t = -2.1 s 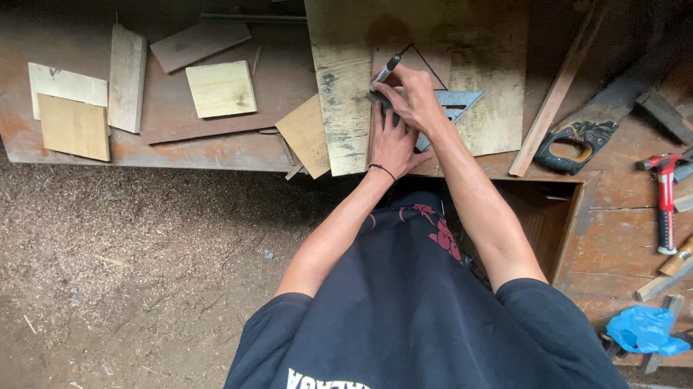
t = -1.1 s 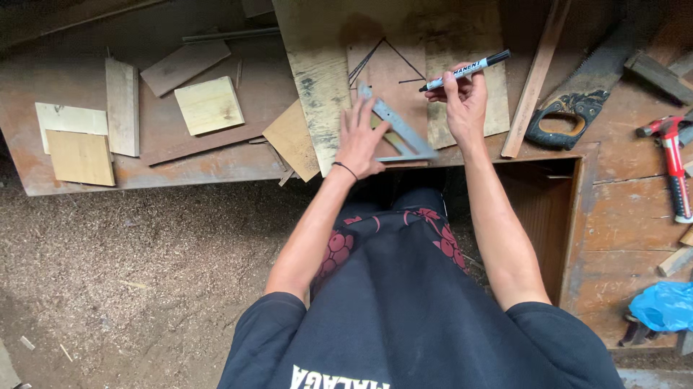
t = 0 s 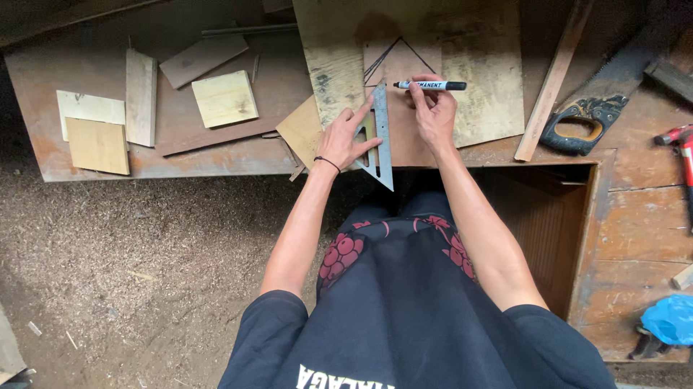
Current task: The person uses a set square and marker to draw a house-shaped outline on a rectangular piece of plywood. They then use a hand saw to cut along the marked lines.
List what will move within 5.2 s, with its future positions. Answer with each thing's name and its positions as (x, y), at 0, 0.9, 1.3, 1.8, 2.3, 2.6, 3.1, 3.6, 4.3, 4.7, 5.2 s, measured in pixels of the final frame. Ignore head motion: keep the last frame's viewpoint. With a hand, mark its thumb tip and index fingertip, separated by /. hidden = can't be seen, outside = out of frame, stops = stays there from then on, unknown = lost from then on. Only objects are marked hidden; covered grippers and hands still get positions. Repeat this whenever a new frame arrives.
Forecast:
marker pen: (429, 85) (413, 87) (412, 86) (408, 82) (404, 93) (403, 110) (403, 124) (405, 133) (443, 91) (441, 88) (436, 87)
metal triangular set square: (376, 136) (371, 139) (372, 138) (372, 139) (369, 137) (369, 137) (368, 137) (369, 136) (393, 135) stops
black marker cap: (456, 85) (429, 87) (428, 87) (422, 81) (416, 92) (416, 110) (415, 122) (418, 131) (461, 95) (457, 92) (451, 90)
left hand: (380, 143)/(372, 94) (376, 146)/(372, 93) (377, 145)/(373, 93) (375, 145)/(371, 93) (374, 144)/(369, 92) (374, 144)/(368, 91) (373, 144)/(368, 91) (374, 144)/(369, 90) (398, 138)/(397, 82) stops
right hand: (412, 84)/(414, 78) (397, 86)/(399, 79) (396, 87)/(398, 79) (392, 84)/(394, 77) (388, 94)/(389, 87) (390, 112)/(391, 105) (388, 126)/(391, 120) (390, 136)/(392, 131) (427, 86)/(429, 80) (425, 85)/(429, 81) (420, 86)/(425, 79)

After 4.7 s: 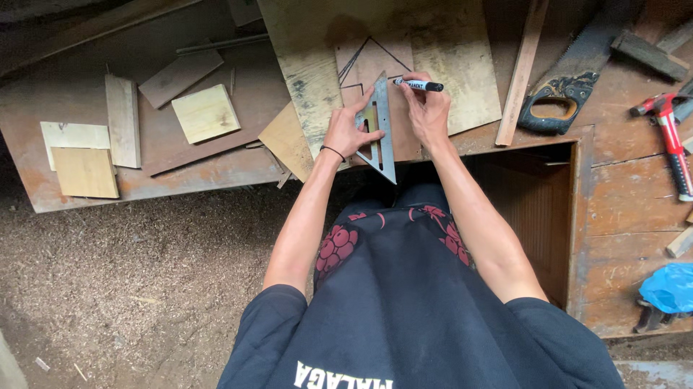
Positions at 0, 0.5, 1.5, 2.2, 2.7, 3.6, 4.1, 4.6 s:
marker pen: (418, 84) (412, 83) (410, 78) (408, 93) (410, 107) (410, 129) (430, 121) (443, 129)
metal triangular set square: (377, 130) (377, 132) (380, 132) (378, 133) (378, 132) (377, 130) (375, 140) (362, 157)
black marker cap: (434, 86) (428, 85) (424, 76) (418, 89) (420, 104) (422, 127) (451, 119) (444, 152)
left hand: (381, 137)/(374, 86) (383, 138)/(376, 84) (384, 139)/(376, 87) (382, 139)/(376, 89) (382, 138)/(377, 88) (381, 136)/(375, 85) (365, 114)/(359, 85) (333, 154)/(342, 154)
right hand: (402, 83)/(405, 79) (397, 84)/(401, 77) (396, 80)/(399, 74) (395, 95)/(398, 90) (395, 109)/(398, 104) (397, 133)/(400, 128) (415, 122)/(415, 121) (426, 123)/(427, 119)

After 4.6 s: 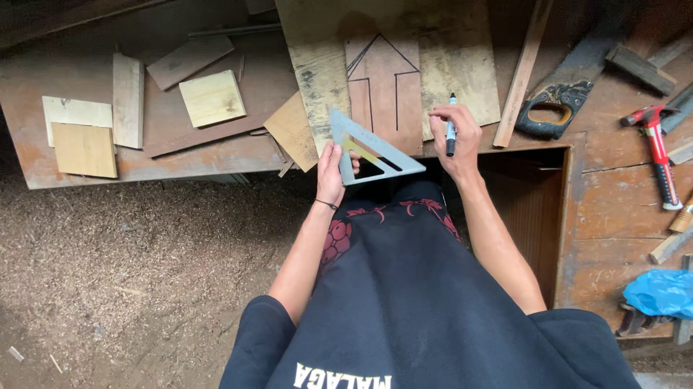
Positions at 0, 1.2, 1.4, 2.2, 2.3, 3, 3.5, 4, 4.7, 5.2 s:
marker pen: (450, 124) (454, 126) (452, 128) (447, 127) (447, 127) (446, 124) (447, 125) (447, 124) (429, 122) (395, 111)
metal triangular set square: (366, 151) (395, 153) stops
black marker cap: (450, 147) (440, 148) (437, 151) (433, 151) (433, 150) (432, 147) (433, 148) (434, 148) (430, 141) (411, 101)
left hand: (337, 147)/(346, 147) (373, 163)/(377, 166) (373, 162)/(371, 166) (370, 151)/(376, 162) (370, 149)/(378, 162) (372, 185)/(383, 150) (368, 168)/(385, 152) stops
right hand: (434, 118)/(435, 114) (425, 132)/(434, 124) (422, 134)/(431, 128) (420, 135)/(425, 129) (419, 134)/(424, 129) (419, 132)/(424, 127) (420, 132)/(425, 127) (420, 132)/(426, 125) (420, 112)/(420, 104) (384, 119)/(387, 110)

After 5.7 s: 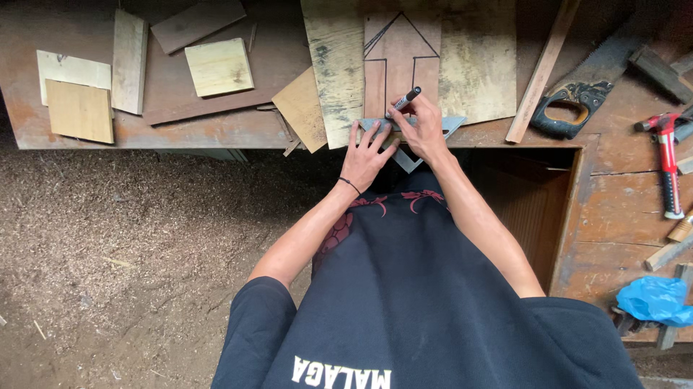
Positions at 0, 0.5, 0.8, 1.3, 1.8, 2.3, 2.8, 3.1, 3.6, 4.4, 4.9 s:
marker pen: (403, 103) (395, 106) (403, 103) (440, 97) (505, 108) (519, 133) (533, 115) (514, 85) (505, 79) (515, 76) (497, 90)
metal triangular set square: (407, 140) (408, 141) (408, 141) (410, 137) (419, 134) (485, 105) (548, 58) (518, 49) (505, 43) (524, 37) (524, 37)
black marker cap: (414, 94) (401, 99) (412, 95) (458, 90) (505, 122) (516, 164) (535, 141) (513, 111) (501, 100) (492, 90) (461, 110)
left hand: (383, 154)/(395, 140) (383, 154)/(395, 140) (383, 152)/(395, 139) (381, 152)/(396, 139) (389, 142)/(404, 129) (453, 103)/(467, 90) (487, 65)/(490, 60) (484, 81)/(481, 77) (459, 92)/(422, 61) (505, 94)/(498, 85) (457, 104)/(456, 120)
right hand: (391, 110)/(396, 100) (389, 113)/(392, 108) (395, 110)/(401, 102) (428, 102)/(434, 94) (500, 101)/(496, 98) (486, 147)/(512, 123) (526, 110)/(539, 100) (516, 81)/(516, 79) (508, 73)/(502, 69) (490, 97)/(496, 87) (488, 106)/(475, 99)

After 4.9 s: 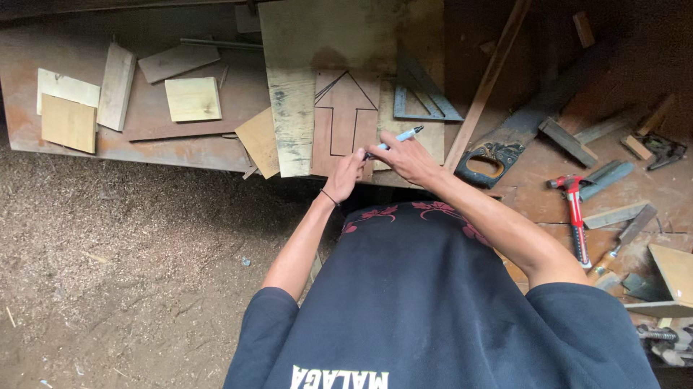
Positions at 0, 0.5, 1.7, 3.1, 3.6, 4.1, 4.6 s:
marker pen: (397, 139) (393, 124) (397, 130) (477, 140) stops
plywood piece with drawn outline: (345, 124) (345, 124) (345, 124) (350, 122) (364, 137) (441, 144) (468, 158)
hand saw with black and orange handle: (518, 128) (518, 128) (518, 128) (518, 128) (518, 128) (523, 133) (571, 148)
black marker cap: (366, 156) (354, 159) (375, 153) (387, 110) hidden hidden hidden
left hand: (360, 150)/(364, 163) (362, 162)/(362, 152) (379, 154)/(382, 149) (388, 144)/(349, 91) (393, 164)/(372, 102) (457, 181)/(468, 123) (479, 198)/(494, 147)
right hand: (382, 154)/(372, 147) (414, 105)/(407, 111) (412, 115)/(406, 120) (402, 86)/(421, 75) (486, 139)/(488, 142) (497, 178)/(517, 182) (539, 208)/(538, 213)

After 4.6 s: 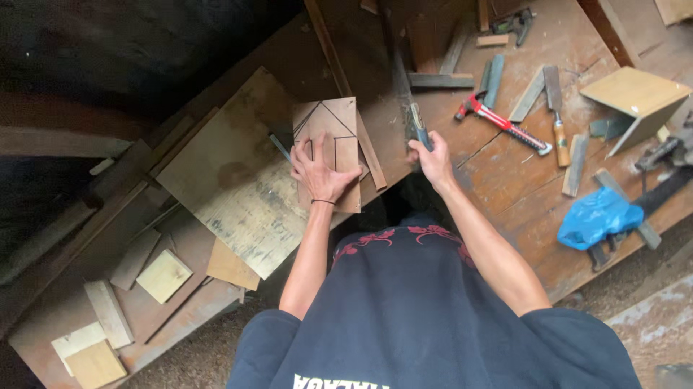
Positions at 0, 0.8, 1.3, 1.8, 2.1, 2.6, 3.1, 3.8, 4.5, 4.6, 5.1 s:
plywood piece with drawn outline: (327, 155) (369, 177) (403, 230) (411, 236) (414, 233) (409, 240) (411, 231) (384, 248) (395, 244) stops
hand saw with black and orange handle: (405, 86) (449, 165) (474, 270) (456, 284) (456, 277) (439, 277) (441, 264) (422, 272) (430, 259) (427, 260) (429, 279)
blue plastic bag: (599, 218) (599, 218) (599, 218) (599, 218) (599, 218) (599, 218) (472, 188) (423, 176) (380, 164) stops
hand saw with grey-brown handle: (639, 207) (639, 207) (639, 207) (639, 207) (639, 207) (639, 207) (493, 205) (455, 201) (434, 195) stops
left hand: (360, 171)/(327, 136) (384, 209)/(382, 164) (394, 266)/(414, 229) (388, 260)/(424, 239) (388, 255)/(425, 240) (389, 266)/(420, 245) (415, 228)/(434, 211) (386, 210)/(387, 196) (394, 273)/(409, 249) (391, 276)/(411, 249) (394, 261)/(403, 247)
right hand: (412, 141)/(418, 144) (461, 228)/(450, 234) (456, 303)/(444, 304) (431, 314)/(426, 314) (436, 304)/(430, 304) (418, 304)/(415, 304) (418, 275)/(414, 279) (404, 271)/(409, 277) (407, 263)/(415, 267) (404, 262)/(412, 266) (411, 308)/(406, 310)

